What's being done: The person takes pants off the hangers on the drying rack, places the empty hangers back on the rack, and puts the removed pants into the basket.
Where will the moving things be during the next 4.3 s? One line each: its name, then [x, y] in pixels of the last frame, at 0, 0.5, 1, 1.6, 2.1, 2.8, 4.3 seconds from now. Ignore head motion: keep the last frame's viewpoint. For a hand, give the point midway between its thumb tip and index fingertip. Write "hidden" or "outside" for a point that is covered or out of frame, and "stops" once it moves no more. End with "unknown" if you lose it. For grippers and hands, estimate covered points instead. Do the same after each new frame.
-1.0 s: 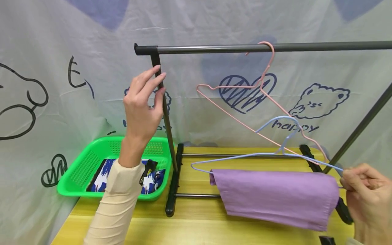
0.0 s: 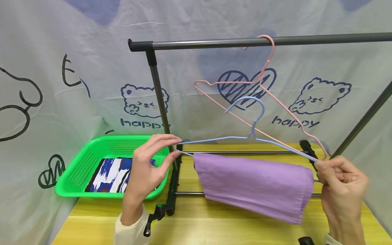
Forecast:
purple pants: [254, 184] [243, 187] [235, 189] [229, 186] [230, 185] [227, 182] [216, 183]
blue wire hanger: [250, 143] [235, 147] [225, 152] [223, 148] [224, 147] [221, 146] [227, 147]
left hand: [179, 146] [206, 166] [205, 172] [201, 165] [198, 163] [195, 158] [188, 158]
right hand: [310, 161] [295, 161] [283, 162] [279, 163] [278, 164] [273, 165] [278, 165]

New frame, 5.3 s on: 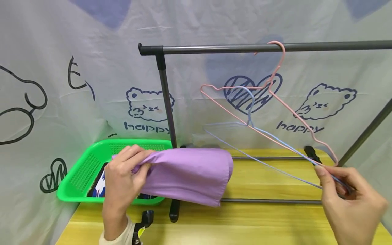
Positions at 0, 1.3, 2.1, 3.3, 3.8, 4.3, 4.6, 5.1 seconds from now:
purple pants: [181, 174] [188, 178] [195, 179] [197, 190] [197, 190] [197, 185] [185, 180] [159, 172]
blue wire hanger: [260, 142] [241, 110] [236, 110] stops
left hand: [153, 155] [164, 155] [168, 154] [177, 162] [180, 169] [175, 173] [166, 168] [137, 161]
right hand: [312, 166] [275, 139] [264, 147] [216, 177] [220, 179] [219, 171] [208, 169] [186, 165]

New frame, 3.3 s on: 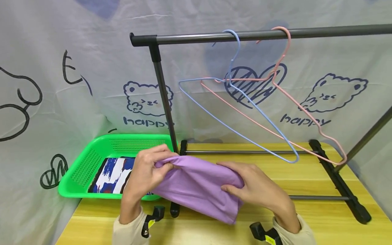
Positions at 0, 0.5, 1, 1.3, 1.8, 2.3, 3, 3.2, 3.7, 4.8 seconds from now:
purple pants: [196, 187] [197, 187] [196, 182] [184, 177] [157, 170] [129, 166] [118, 147] [118, 146] [120, 159] [122, 172]
left hand: [176, 159] [179, 166] [174, 170] [165, 165] [135, 159] [111, 159] [103, 148] [105, 147] [111, 161] [124, 160]
right hand: [216, 173] [220, 176] [219, 168] [208, 166] [185, 162] [153, 157] [135, 145] [134, 144] [132, 157] [132, 167]

